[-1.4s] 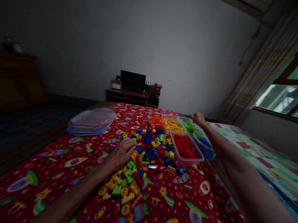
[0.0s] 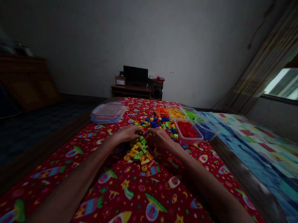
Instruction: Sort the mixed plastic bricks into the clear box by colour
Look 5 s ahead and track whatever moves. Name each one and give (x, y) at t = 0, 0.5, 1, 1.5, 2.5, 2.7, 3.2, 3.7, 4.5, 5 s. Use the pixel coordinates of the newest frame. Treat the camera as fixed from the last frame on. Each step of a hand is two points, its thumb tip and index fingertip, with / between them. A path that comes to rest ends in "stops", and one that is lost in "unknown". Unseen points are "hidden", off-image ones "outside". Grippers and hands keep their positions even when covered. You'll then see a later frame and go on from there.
small bunch of blue bricks: hidden hidden hidden hidden hidden hidden hidden hidden (155, 128) (207, 117)
left hand: (139, 137)/(144, 135) (133, 135)/(139, 132) (134, 136)/(138, 132) (143, 138)/(144, 127) (142, 127)/(144, 125) (140, 127)/(142, 126) (136, 132)/(141, 129) (145, 135)/(147, 132) (154, 128)/(152, 128) (142, 124)/(142, 126)
right hand: (152, 138)/(149, 137) (152, 137)/(150, 133) (153, 135)/(151, 132) (154, 135)/(151, 133) (174, 106)/(176, 103) (178, 108)/(177, 107) (161, 131)/(158, 132) (160, 135)/(155, 133) (155, 134)/(151, 128) (203, 118)/(203, 113)

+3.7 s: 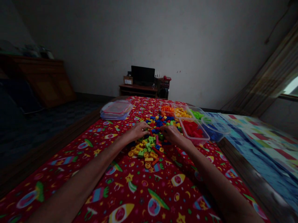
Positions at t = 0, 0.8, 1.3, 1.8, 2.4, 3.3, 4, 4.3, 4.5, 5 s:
small bunch of blue bricks: hidden (160, 126) (214, 116) hidden hidden hidden hidden hidden hidden hidden
small bunch of blue bricks: hidden hidden hidden hidden hidden hidden hidden (145, 125) (143, 124) (155, 127)
pile of mixed plastic bricks: (152, 137) (152, 137) (152, 137) (158, 134) (163, 130) (163, 131) stops
left hand: (150, 132)/(151, 130) (158, 126)/(156, 126) (147, 122)/(147, 124) (174, 173)/(182, 163) (158, 143)/(162, 138) (156, 144)/(154, 126) (145, 128)/(146, 127) (145, 128)/(146, 125) (143, 127)/(144, 125) (157, 130)/(157, 122)
right hand: (164, 134)/(159, 131) (159, 132)/(156, 125) (210, 118)/(211, 112) (191, 113)/(189, 111) (180, 121)/(178, 124) (174, 125)/(172, 128) (172, 128)/(171, 131) (171, 128)/(170, 131) (170, 129)/(169, 132) (157, 133)/(154, 130)

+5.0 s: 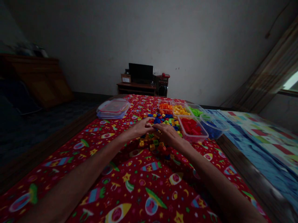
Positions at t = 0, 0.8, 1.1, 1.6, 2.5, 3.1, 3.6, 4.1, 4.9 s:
small bunch of blue bricks: (153, 126) (154, 126) (163, 123) hidden hidden hidden hidden hidden hidden
left hand: (155, 128)/(155, 121) (153, 129)/(154, 120) (154, 126)/(154, 123) (141, 125)/(142, 122) (147, 131)/(148, 126) (152, 133)/(154, 126) (153, 133)/(154, 125) (156, 130)/(155, 124) (149, 139)/(152, 136)
right hand: (155, 132)/(152, 128) (155, 134)/(151, 124) (164, 124)/(162, 122) (206, 113)/(207, 109) (159, 138)/(152, 137) (163, 133)/(160, 132) (162, 133)/(160, 131) (162, 132)/(155, 125) (164, 127)/(163, 128)

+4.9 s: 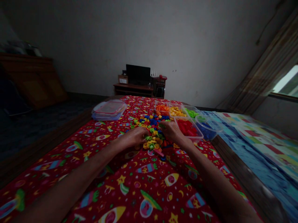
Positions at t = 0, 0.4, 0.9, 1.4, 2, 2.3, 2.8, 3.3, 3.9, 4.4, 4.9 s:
small bunch of green bricks: (161, 125) (153, 131) (165, 124) hidden hidden hidden hidden hidden hidden hidden hidden
small bunch of yellow bricks: hidden hidden hidden hidden hidden hidden hidden hidden (145, 130) (147, 126) (153, 130)
left hand: (145, 140)/(149, 137) (151, 133)/(152, 127) (146, 125)/(148, 125) (138, 123)/(140, 121) (133, 126)/(133, 124) (141, 126)/(143, 124) (142, 129)/(145, 128) (141, 142)/(148, 139) (142, 132)/(147, 129) (146, 128)/(148, 124) (146, 125)/(146, 126)
right hand: (160, 129)/(159, 130) (155, 139)/(148, 132) (164, 127)/(160, 123) (193, 104)/(196, 101) (176, 115)/(172, 115) (161, 130)/(155, 129) (159, 132)/(154, 131) (157, 137)/(157, 138) (150, 145)/(146, 145) (152, 134)/(150, 124) (152, 134)/(152, 132)

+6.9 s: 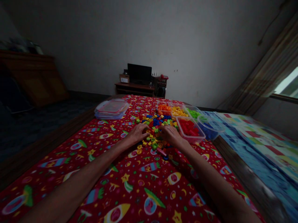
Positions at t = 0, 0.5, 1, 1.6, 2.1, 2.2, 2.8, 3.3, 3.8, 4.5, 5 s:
left hand: (148, 134)/(150, 131) (141, 133)/(143, 129) (144, 132)/(142, 133) (141, 135)/(145, 136) (152, 129)/(152, 127) (153, 130)/(154, 128) (154, 132)/(156, 121) (143, 122)/(147, 120) (141, 126)/(144, 124) (143, 127)/(145, 124) (144, 127)/(146, 123)
right hand: (161, 133)/(160, 132) (161, 132)/(160, 130) (161, 132)/(160, 134) (160, 133)/(159, 135) (156, 134)/(152, 127) (155, 134)/(151, 127) (154, 136)/(151, 132) (163, 129)/(163, 132) (171, 124)/(172, 127) (161, 120)/(160, 121) (162, 129)/(155, 124)

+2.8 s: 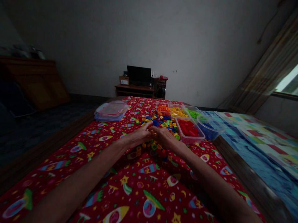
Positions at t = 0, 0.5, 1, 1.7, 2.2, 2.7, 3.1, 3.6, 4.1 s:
left hand: (153, 133)/(155, 122) (142, 123)/(146, 122) (140, 128)/(143, 126) (142, 128)/(144, 125) (143, 128)/(146, 125) (147, 131)/(148, 130) (151, 126)/(150, 122) (152, 126)/(152, 126) (172, 169)/(180, 162)
right hand: (153, 137)/(150, 133) (162, 130)/(162, 133) (170, 125)/(171, 128) (160, 121)/(159, 122) (161, 130)/(154, 125) (162, 132)/(159, 132) (157, 130)/(153, 125) (160, 125)/(159, 126) (184, 116)/(183, 114)

